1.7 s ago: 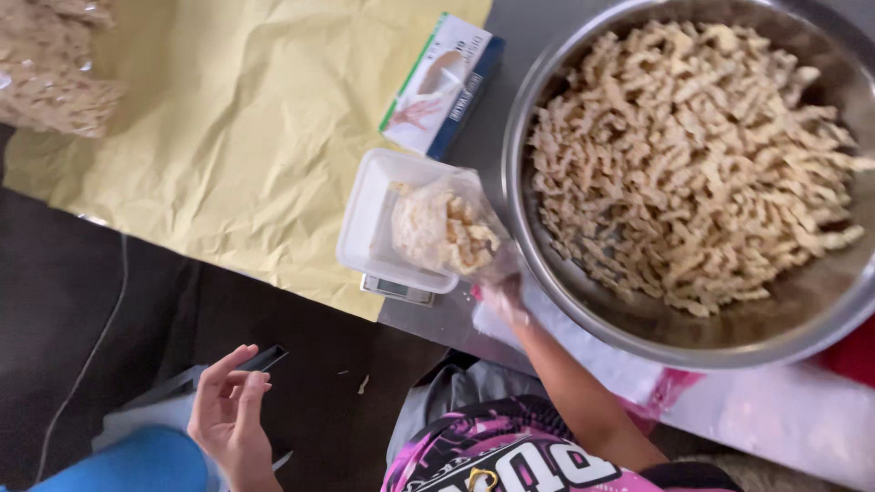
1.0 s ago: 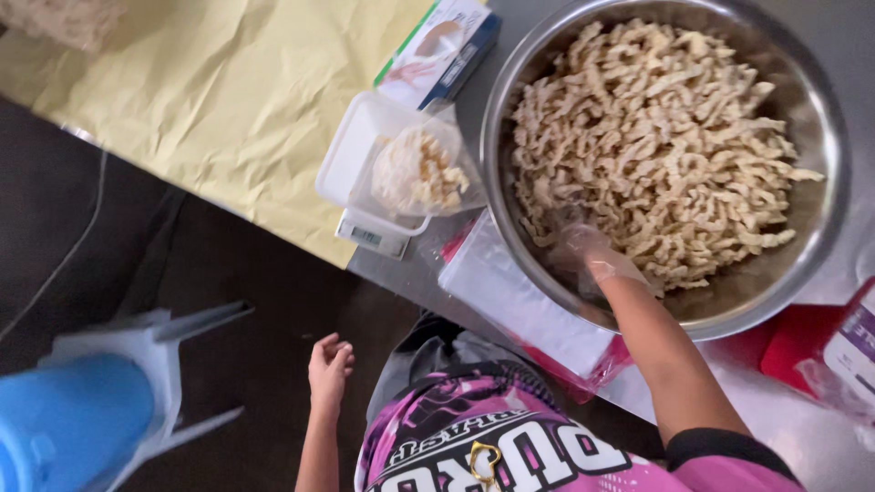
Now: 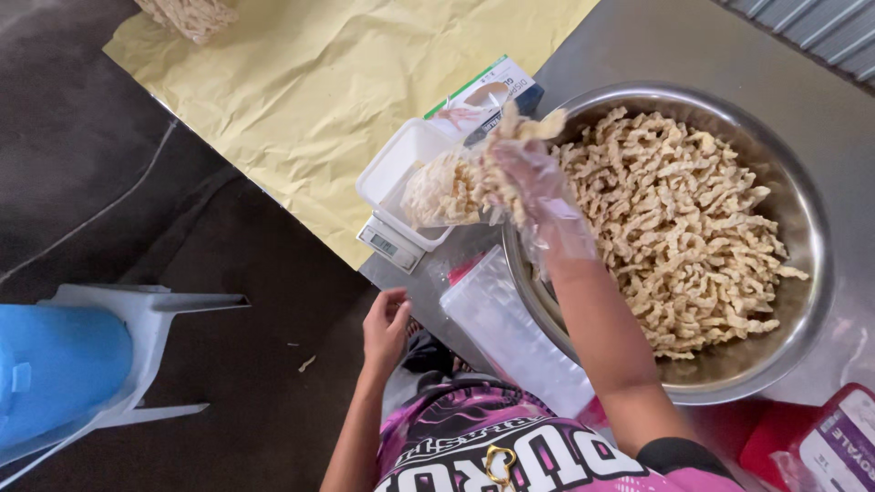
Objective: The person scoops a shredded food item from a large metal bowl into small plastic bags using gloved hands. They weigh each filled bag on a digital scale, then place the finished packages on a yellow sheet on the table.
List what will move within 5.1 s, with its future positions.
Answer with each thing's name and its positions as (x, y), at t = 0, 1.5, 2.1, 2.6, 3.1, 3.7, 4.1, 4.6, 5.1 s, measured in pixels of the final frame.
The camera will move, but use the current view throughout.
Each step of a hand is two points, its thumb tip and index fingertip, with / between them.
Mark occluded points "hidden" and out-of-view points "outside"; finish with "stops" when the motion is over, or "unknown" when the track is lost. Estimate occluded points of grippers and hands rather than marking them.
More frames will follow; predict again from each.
clear plastic bag of snack strips: (448, 189) (448, 189) (448, 189) (448, 189) (448, 189) (448, 189) (448, 189) (453, 149) (358, 102)
left hand: (408, 303)/(405, 292) (366, 346)/(359, 339) (371, 397)/(365, 399) (381, 368)/(376, 365) (366, 386)/(361, 385) (371, 383)/(365, 382) (397, 318)/(390, 297) (425, 148)/(442, 143) unknown
right hand: (503, 154)/(496, 134) (556, 217)/(559, 216) (536, 277)/(534, 268) (557, 204)/(567, 173) (509, 145)/(509, 124) (577, 171)/(585, 155) (574, 296)/(588, 282) (585, 299)/(589, 294) (539, 308)/(549, 313)

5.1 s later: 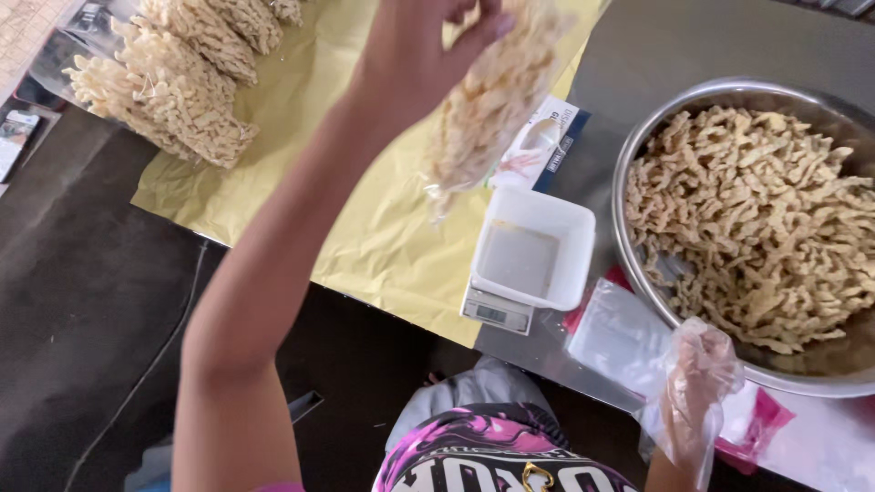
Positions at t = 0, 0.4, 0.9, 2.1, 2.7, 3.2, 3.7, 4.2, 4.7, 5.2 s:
clear plastic bag of snack strips: (452, 192) (363, 170) (240, 92) (211, 55) (216, 49) hidden hidden hidden hidden hidden
clear plastic bag of snack strips: hidden hidden hidden hidden hidden hidden hidden hidden (602, 361) (579, 376)
right hand: (686, 347)/(693, 347) (662, 312)/(673, 323) (570, 324)/(570, 316) (534, 320)/(540, 325) (576, 442)/(566, 447) outside outside outside (724, 286)/(792, 275) (704, 277)/(768, 260)

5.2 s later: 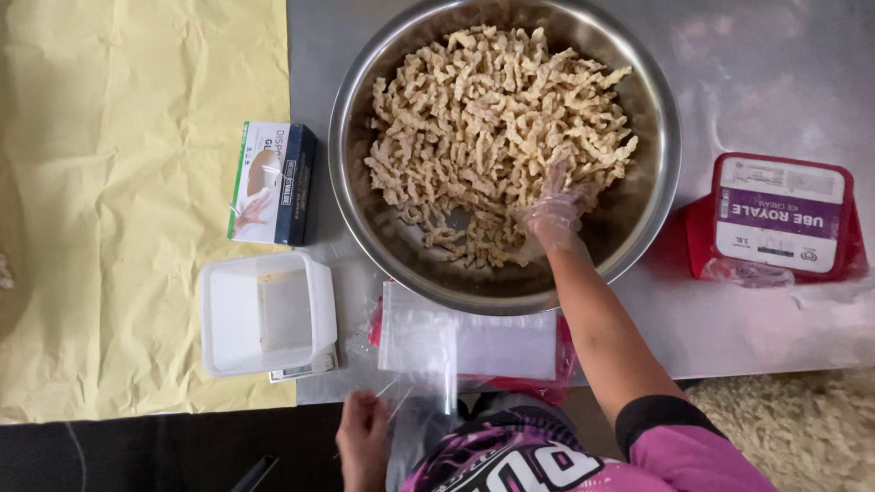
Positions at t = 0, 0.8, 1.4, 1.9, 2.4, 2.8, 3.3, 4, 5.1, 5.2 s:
clear plastic bag of snack strips: (417, 383) outside (394, 331) (416, 324) (416, 318) (427, 311) (400, 300) (395, 304) (425, 306) (428, 305)
left hand: (383, 402)/(376, 403) (330, 478)/(319, 461) (457, 307)/(438, 297) (410, 303)/(399, 255) (413, 295)/(408, 259) (410, 296)/(402, 249) (371, 313)/(360, 268) (362, 325)/(354, 285) (409, 284)/(407, 244) (404, 287)/(396, 243)
right hand: (512, 215)/(560, 169) (518, 223)/(544, 177) (508, 232)/(500, 197) (431, 270)/(443, 215) (424, 288)/(425, 229) (434, 322)/(413, 283) (518, 210)/(534, 205) (450, 278)/(448, 247) (476, 193)/(473, 170) (479, 207)/(474, 184)

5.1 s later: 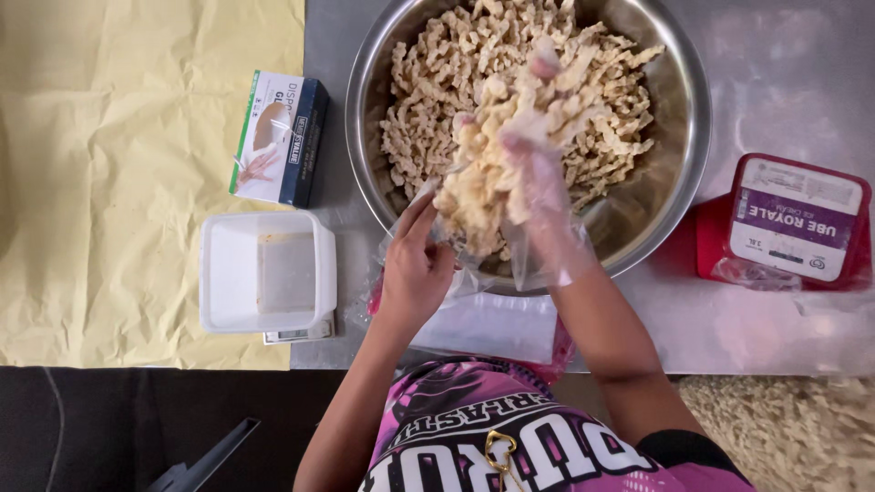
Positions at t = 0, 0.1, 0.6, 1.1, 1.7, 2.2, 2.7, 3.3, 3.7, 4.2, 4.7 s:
clear plastic bag of snack strips: (451, 267) (456, 265) (441, 260) (393, 247) (399, 251) (429, 234) (445, 246) (438, 246) (396, 244) (375, 248) (380, 243)
left hand: (438, 244)/(437, 202) (432, 245)/(427, 201) (422, 247)/(404, 194) (367, 267)/(349, 226) (373, 277)/(360, 237) (401, 244)/(392, 195) (428, 227)/(419, 175) (414, 226)/(398, 171) (362, 264)/(341, 220) (349, 280)/(329, 237) (361, 275)/(340, 233)
right hand: (507, 158)/(505, 134) (509, 172)/(505, 149) (427, 245)/(437, 211) (487, 188)/(520, 181) (443, 238)/(442, 220) (476, 203)/(463, 188) (489, 129)/(476, 97) (441, 231)/(440, 196) (485, 176)/(495, 184) (420, 223)/(439, 177) (418, 232)/(412, 219)

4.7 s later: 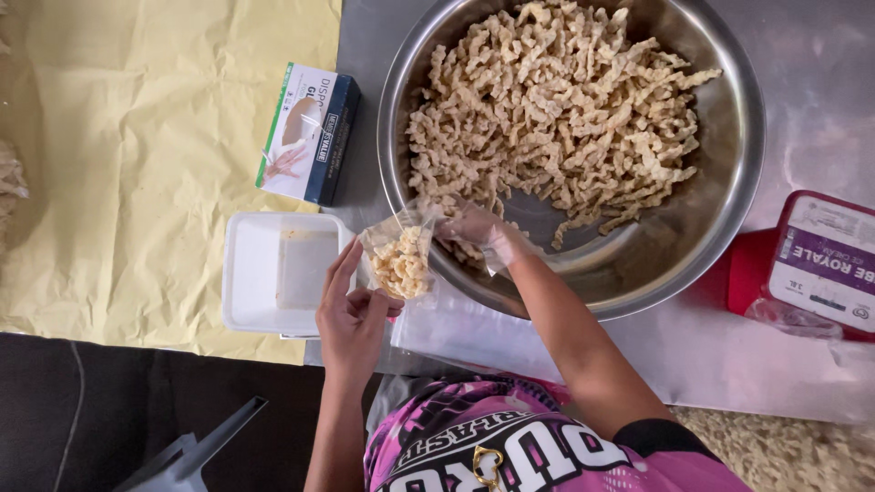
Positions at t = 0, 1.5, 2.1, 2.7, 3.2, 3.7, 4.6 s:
clear plastic bag of snack strips: (399, 258) (468, 279) (459, 275) (410, 281) (409, 277) (424, 279) (432, 286)
left hand: (378, 291)/(359, 245) (444, 278)/(432, 217) (432, 282)/(411, 222) (386, 317)/(362, 269) (382, 310)/(364, 265) (403, 300)/(383, 246) (424, 283)/(402, 223)
right hand: (435, 235)/(430, 220) (511, 247)/(506, 160) (549, 239)/(504, 183) (456, 202)/(495, 179) (448, 228)/(447, 218) (476, 220)/(464, 219) (454, 298)/(440, 200)

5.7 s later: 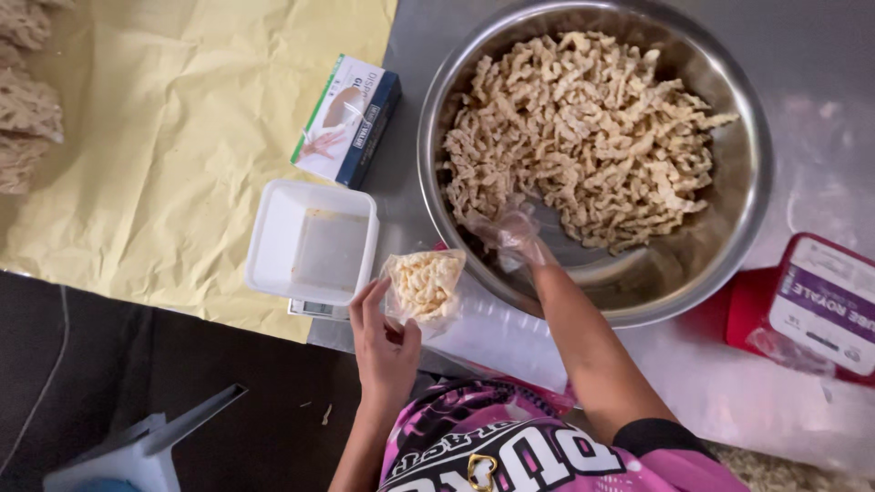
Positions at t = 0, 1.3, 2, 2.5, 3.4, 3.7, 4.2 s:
clear plastic bag of snack strips: (424, 286) (454, 256) (457, 248) (441, 270) (295, 219) (322, 238) (341, 247)
left hand: (411, 320)/(387, 276) (463, 280)/(429, 212) (459, 280)/(425, 211) (427, 303)/(403, 237) (246, 231)/(269, 167) (277, 253)/(289, 202) (227, 277)/(214, 251)
right hand: (473, 226)/(499, 211) (475, 249)/(492, 177) (479, 277)/(490, 189) (510, 351)/(521, 341) (542, 211)/(540, 214) (517, 201)/(524, 201) (468, 237)/(490, 251)

